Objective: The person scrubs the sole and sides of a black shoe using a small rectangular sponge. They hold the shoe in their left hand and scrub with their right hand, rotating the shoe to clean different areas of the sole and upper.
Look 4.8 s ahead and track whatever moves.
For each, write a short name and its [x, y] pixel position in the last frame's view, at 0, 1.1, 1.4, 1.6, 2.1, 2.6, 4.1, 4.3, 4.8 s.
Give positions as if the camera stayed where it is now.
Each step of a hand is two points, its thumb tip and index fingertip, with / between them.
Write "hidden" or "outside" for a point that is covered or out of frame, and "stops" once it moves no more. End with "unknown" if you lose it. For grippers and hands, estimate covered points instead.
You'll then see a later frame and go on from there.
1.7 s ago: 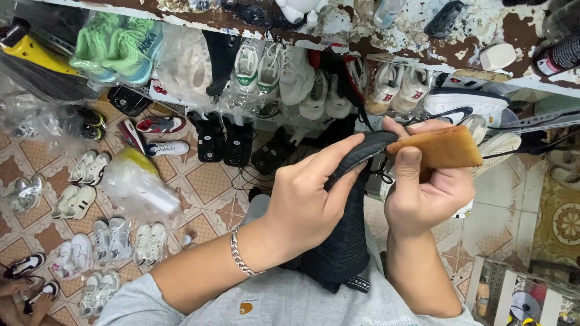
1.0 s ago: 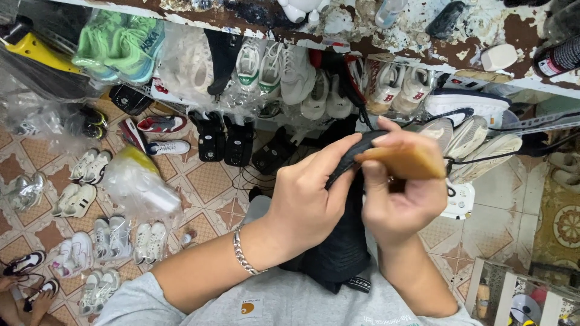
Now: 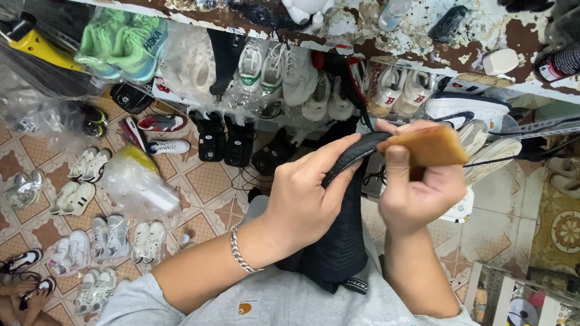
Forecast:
black knit shoe: [343, 224] [341, 221] [342, 221] [340, 220] [332, 217] [332, 230] [322, 218] [322, 222] [320, 227]
orange rectangular sponge: [426, 147] [415, 146] [409, 150] [416, 140] [466, 143] [469, 152] [462, 157] [457, 156] [453, 153]
left hand: [351, 166]/[356, 135] [347, 162]/[350, 132] [343, 163]/[350, 133] [347, 163]/[350, 133] [352, 164]/[358, 139] [360, 168]/[355, 153] [316, 147]/[322, 143] [331, 153]/[349, 134] [343, 155]/[377, 151]
right hand: [397, 143]/[389, 142] [382, 142]/[389, 134] [376, 147]/[395, 135] [386, 137]/[380, 138] [442, 135]/[432, 132] [438, 143]/[446, 139] [432, 143]/[439, 142] [424, 143]/[433, 141] [420, 144]/[436, 136]

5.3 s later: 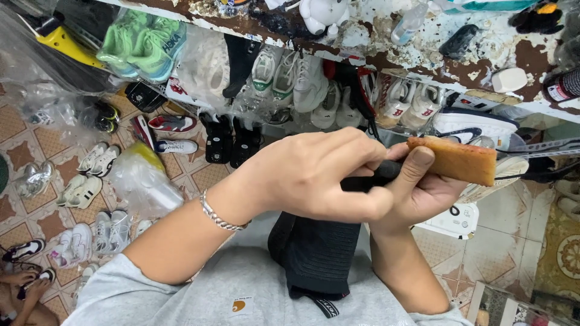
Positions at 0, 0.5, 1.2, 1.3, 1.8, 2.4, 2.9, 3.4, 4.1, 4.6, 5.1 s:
black knit shoe: [326, 235] [330, 224] [327, 237] [327, 237] [330, 217] [330, 213] [340, 214] [348, 222] [351, 221] [348, 225] [346, 228]
orange rectangular sponge: [454, 160] [453, 156] [448, 156] [446, 156] [455, 154] [452, 146] [436, 155] [421, 164] [439, 153] [409, 166] [399, 170]
left hand: [370, 172]/[367, 182] [364, 157]/[363, 142] [362, 149]/[400, 161] [357, 149]/[385, 163] [340, 128]/[338, 120] [347, 135]/[365, 124] [365, 169]/[381, 131] [366, 173]/[383, 130] [370, 172]/[379, 130] [368, 178]/[377, 134] [364, 181]/[379, 138]
right hand: [426, 147]/[440, 146] [426, 146]/[435, 148] [419, 145]/[436, 145] [418, 143]/[430, 146] [428, 145]/[437, 145] [429, 138]/[427, 136] [411, 148]/[407, 141] [394, 158]/[403, 141] [413, 149]/[421, 136] [387, 160]/[384, 154] [375, 169]/[377, 158]

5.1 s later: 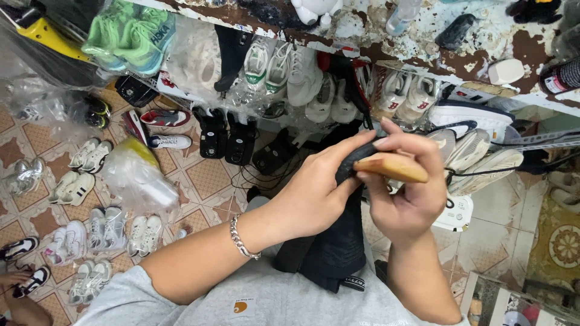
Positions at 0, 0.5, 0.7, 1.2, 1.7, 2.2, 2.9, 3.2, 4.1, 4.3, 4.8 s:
black knit shoe: [339, 226] [339, 225] [339, 223] [339, 225] [337, 223] [334, 218] [330, 221] [327, 219] [324, 215] [323, 214] [319, 210]
orange rectangular sponge: [392, 168] [412, 153] [403, 155] [384, 166] [406, 149] [379, 160] [389, 155] [389, 146] [378, 142] [373, 136] [343, 138]
left hand: [357, 178]/[372, 133] [365, 178]/[376, 135] [361, 177]/[374, 135] [353, 177]/[372, 135] [361, 177]/[374, 133] [349, 183]/[367, 135] [345, 179]/[363, 135] [341, 180]/[359, 135] [337, 172]/[353, 129] [336, 175]/[349, 134] [323, 164]/[330, 128]
right hand: [368, 166]/[370, 155] [387, 150]/[398, 140] [378, 156]/[391, 139] [360, 169]/[360, 157] [382, 150]/[396, 132] [355, 157]/[358, 155] [357, 155]/[373, 144] [361, 146]/[371, 145] [349, 146]/[366, 133] [351, 138]/[360, 127] [323, 140]/[332, 136]

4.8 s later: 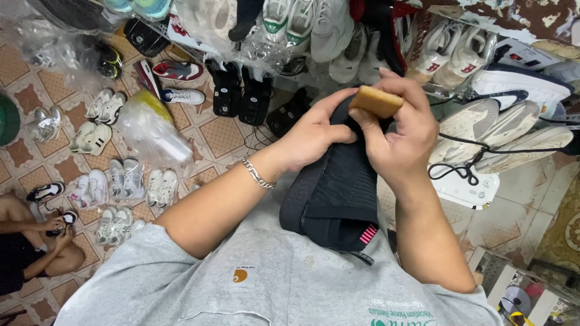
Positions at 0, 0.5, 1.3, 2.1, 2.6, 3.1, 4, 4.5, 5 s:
black knit shoe: [337, 181] [346, 180] [349, 185] [347, 192] stops
orange rectangular sponge: [376, 102] [413, 102] [433, 105] [397, 128] [416, 115] [434, 103] [437, 111] [403, 131] [395, 129]
left hand: [347, 132]/[359, 90] [356, 141]/[381, 93] [362, 150]/[392, 101] [358, 150]/[388, 100] [358, 150]/[390, 98] [365, 147]/[396, 100] [367, 150]/[399, 103] [361, 154]/[390, 109] [362, 150]/[389, 104]
right hand: [352, 104]/[363, 100] [377, 105]/[399, 96] [399, 112]/[411, 102] [364, 129]/[371, 131] [382, 115]/[399, 109] [395, 107]/[404, 109] [402, 118]/[404, 117] [365, 137]/[375, 135] [359, 134]/[370, 132]

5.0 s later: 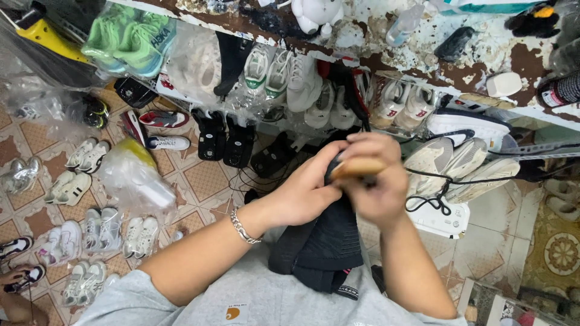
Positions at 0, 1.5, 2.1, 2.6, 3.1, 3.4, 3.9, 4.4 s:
black knit shoe: [326, 226] [325, 208] [318, 203] [311, 206] [309, 208] [308, 212] [305, 225] [312, 235]
orange rectangular sponge: [358, 168] [443, 140] [421, 145] [410, 140] [410, 147] [411, 150] [421, 157] [423, 169]
left hand: [334, 187]/[354, 147] [328, 176]/[345, 132] [329, 141]/[327, 124] [312, 137]/[310, 123] [306, 139]/[309, 139] [301, 138]/[299, 150] [331, 149]/[339, 145] [328, 159]/[337, 158]
right hand: [329, 174]/[338, 172] [427, 134]/[422, 125] [405, 139]/[400, 136] [395, 138]/[391, 135] [395, 145]/[391, 138] [397, 151]/[392, 144] [407, 161]/[398, 153] [403, 173]/[399, 161]

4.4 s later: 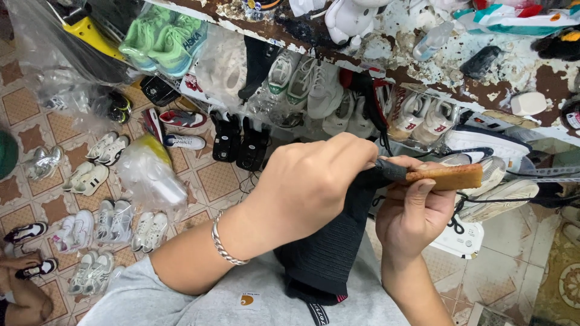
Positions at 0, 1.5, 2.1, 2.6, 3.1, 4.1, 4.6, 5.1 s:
black knit shoe: [333, 234] [324, 231] [332, 226] [347, 234] stops
orange rectangular sponge: [446, 177] [434, 181] [442, 172] [423, 175] [448, 170] [440, 161] [430, 165] [419, 174]
left hand: [356, 160]/[364, 160] [354, 166]/[370, 161] [369, 175]/[372, 151] [369, 173]/[378, 151] [374, 168]/[379, 149] [369, 168]/[380, 148] [365, 168]/[375, 148] [366, 166]/[376, 143]
right hand: [426, 180]/[421, 169] [417, 186]/[409, 173] [427, 167]/[418, 165] [388, 167]/[397, 161] [418, 167]/[419, 154] [413, 161]/[408, 155] [399, 162]/[399, 157] [387, 166]/[388, 164]

